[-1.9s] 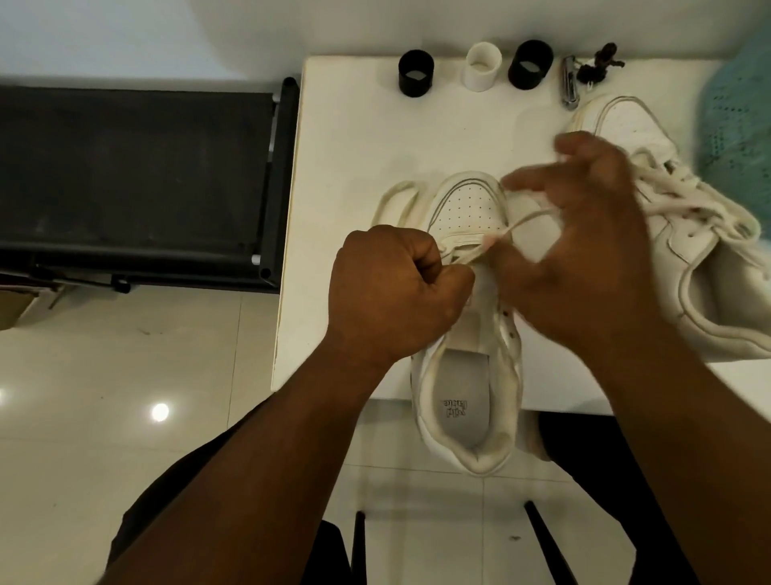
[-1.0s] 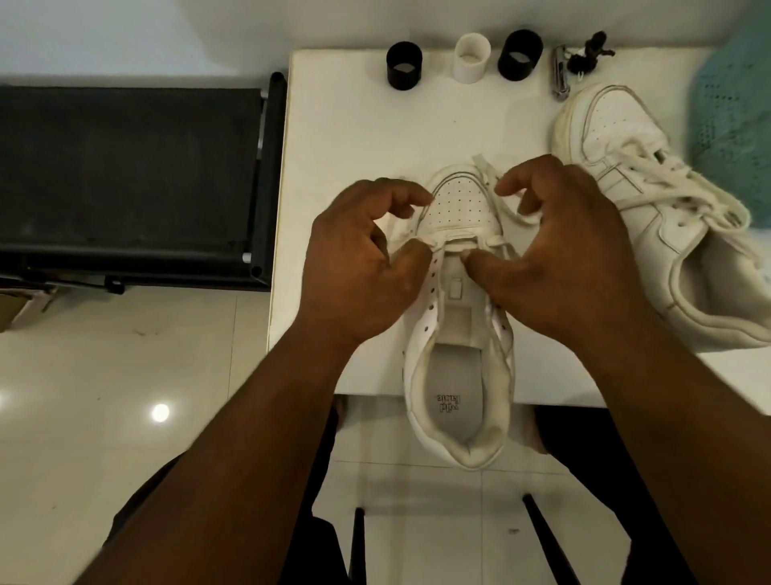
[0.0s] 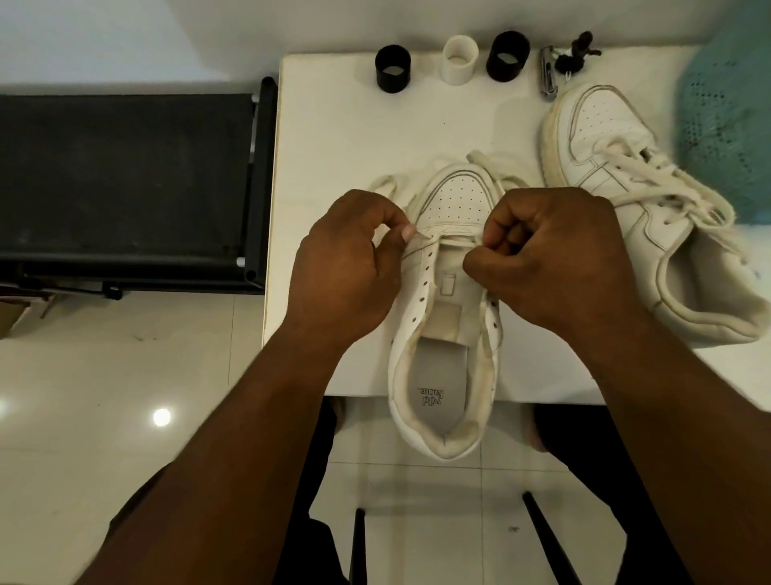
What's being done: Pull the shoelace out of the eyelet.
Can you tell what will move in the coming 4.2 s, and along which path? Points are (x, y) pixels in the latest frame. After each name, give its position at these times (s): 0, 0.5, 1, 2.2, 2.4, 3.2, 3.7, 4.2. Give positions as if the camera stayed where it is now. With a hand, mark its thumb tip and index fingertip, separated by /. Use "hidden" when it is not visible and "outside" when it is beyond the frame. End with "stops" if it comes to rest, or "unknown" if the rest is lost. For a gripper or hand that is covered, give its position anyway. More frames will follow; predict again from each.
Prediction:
white sneaker: (447, 316) (450, 314) (451, 312) (449, 308) (449, 298) stops
white shoelace: (422, 238) (431, 235) (429, 234) (388, 196) (386, 211) (384, 195) (385, 189) (386, 184)
left hand: (401, 222)/(399, 228) (423, 232)/(416, 227) (425, 233)/(418, 224) (413, 220)/(404, 225) (368, 193)/(362, 192) (393, 205)/(393, 210) (405, 215)/(396, 218) (413, 219)/(407, 216)
right hand: (472, 253)/(486, 251) (475, 247)/(484, 241) (476, 246)/(483, 236) (472, 255)/(494, 269) (480, 238)/(492, 263) (485, 232)/(493, 257) stops

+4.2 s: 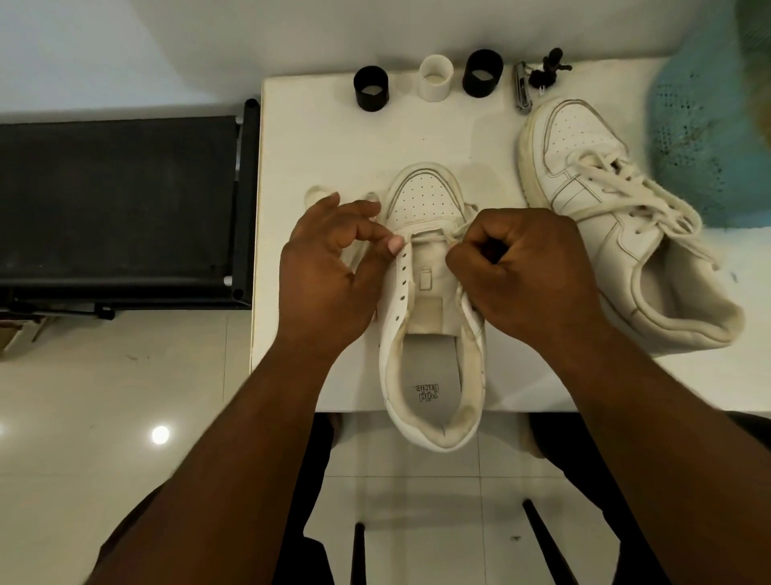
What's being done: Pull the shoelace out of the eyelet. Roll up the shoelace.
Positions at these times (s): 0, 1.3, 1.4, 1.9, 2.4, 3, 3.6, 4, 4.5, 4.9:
white sneaker: (430, 309) (446, 258) (447, 261) hidden hidden hidden hidden hidden hidden hidden
white shoelace: (364, 203) (351, 254) (343, 257) (269, 453) hidden hidden hidden hidden hidden hidden
left hand: (393, 235)/(387, 232) (302, 179)/(310, 198) (276, 159)/(286, 181) unknown
right hand: (464, 246)/(472, 269) (480, 186)/(494, 216) (477, 184)/(493, 218) unknown

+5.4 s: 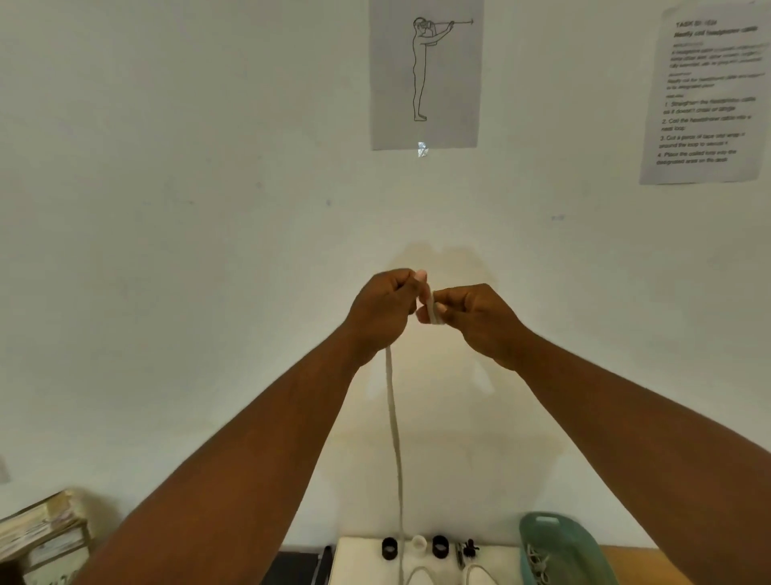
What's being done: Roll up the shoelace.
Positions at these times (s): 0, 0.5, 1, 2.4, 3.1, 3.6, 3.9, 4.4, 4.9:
white shoelace: (390, 386) (385, 398) (421, 336) (460, 336) (452, 324) (446, 333) (464, 340) (463, 336) (465, 385)
left hand: (418, 270)/(426, 302) (423, 291)/(434, 313) (414, 288)/(409, 316) (450, 327)/(454, 358) (445, 348)/(449, 366) (426, 344)/(435, 355) (452, 357)/(453, 375) (443, 357)/(455, 364) (457, 374)/(452, 365)
right hand: (433, 305)/(418, 306) (436, 259)/(425, 255) (424, 320)/(410, 324) (457, 325)/(446, 333) (461, 320)/(440, 313) (465, 337)/(432, 325) (474, 330)/(450, 330) (482, 342)/(448, 327) (462, 367)/(457, 387)

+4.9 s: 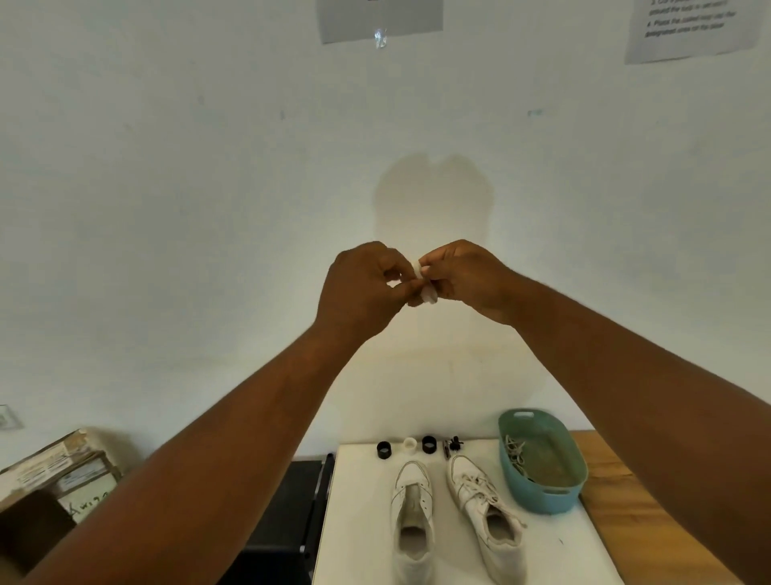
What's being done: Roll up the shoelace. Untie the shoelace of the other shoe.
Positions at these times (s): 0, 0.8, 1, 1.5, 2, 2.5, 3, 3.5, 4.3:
white sneaker: (412, 527) (412, 527) (412, 527) (412, 527) (412, 527) (412, 527) (412, 527) (412, 527) (350, 526)
white shoelace: (426, 287) (402, 378) (406, 447) (438, 530) (407, 527) (351, 472) (349, 467) stops
left hand: (421, 279)/(415, 271) (396, 385)/(395, 377) (398, 439)/(398, 445) (449, 528)/(432, 534) (411, 506)/(403, 518) (330, 500)/(335, 515) (348, 500)/(346, 512) (381, 511)/(375, 509) (340, 554)/(333, 540)
right hand: (427, 273)/(423, 293) (408, 369)/(414, 393) (412, 424)/(408, 401) (437, 504)/(429, 500) (409, 517)/(405, 508) (354, 469)/(355, 465) (352, 461)/(357, 463) (388, 462)/(390, 465) (371, 533)/(373, 544)

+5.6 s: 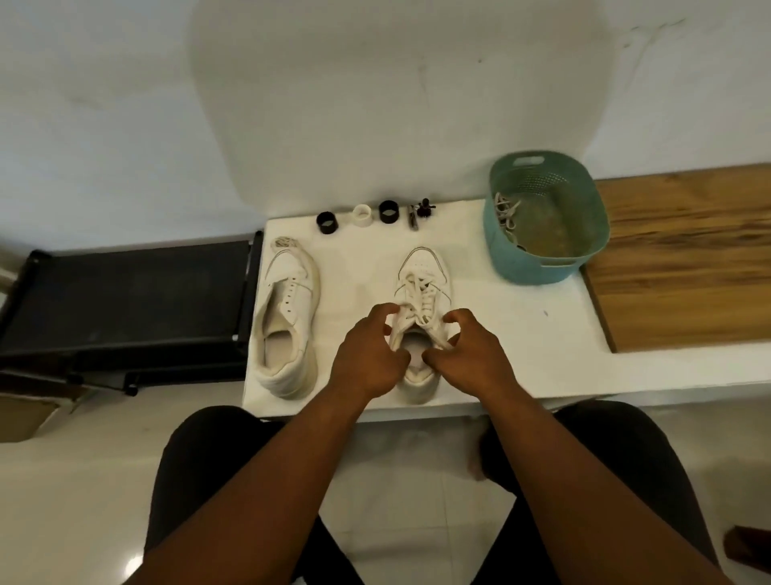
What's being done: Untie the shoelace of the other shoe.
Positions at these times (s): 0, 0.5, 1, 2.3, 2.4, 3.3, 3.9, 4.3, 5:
white sneaker: (420, 320) (404, 332) (404, 338) stops
white shoelace: (422, 302) (397, 315) (402, 329) (413, 327) (416, 329) (409, 322) (404, 320) (411, 305) (398, 313)
left hand: (407, 354)/(402, 309) (409, 344)/(390, 319) (408, 337)/(391, 327) (408, 338)/(399, 328) (407, 334)/(403, 325) (404, 330)/(408, 297) (386, 322)/(392, 303) (377, 310)/(375, 276) (285, 286)/(288, 271)
right hand: (423, 354)/(442, 318) (402, 349)/(415, 313) (434, 279)/(438, 285) (461, 263)/(465, 265) (436, 285)/(436, 285) (414, 333)/(414, 331) (412, 316)/(420, 326) (436, 296)/(450, 291) (505, 275)/(515, 272)

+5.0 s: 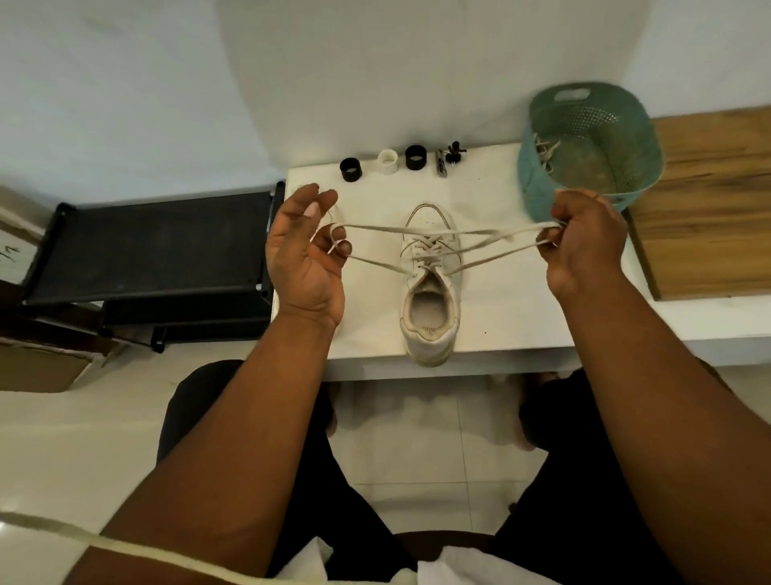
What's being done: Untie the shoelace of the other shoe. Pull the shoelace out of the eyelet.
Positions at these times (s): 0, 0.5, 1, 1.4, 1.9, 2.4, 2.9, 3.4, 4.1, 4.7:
white shoelace: (434, 244) (428, 258) (428, 258) (428, 258) (427, 258) (425, 259) (424, 257) (424, 256) (428, 258) (431, 259)
left hand: (317, 208)/(319, 194) (383, 251)/(359, 243) (424, 290)/(418, 274) (400, 299)/(412, 267) (425, 280)/(430, 265) (406, 259)/(408, 254) (394, 239)/(398, 245) (417, 254)/(417, 252) (417, 242)/(414, 253) (427, 268)/(425, 267)
right hand: (551, 206)/(562, 201) (464, 263)/(479, 259) (432, 285)/(443, 262) (450, 285)/(445, 263) (440, 288)/(453, 279) (450, 283)/(459, 287) (448, 285)/(459, 284) (446, 284)/(459, 284) stops

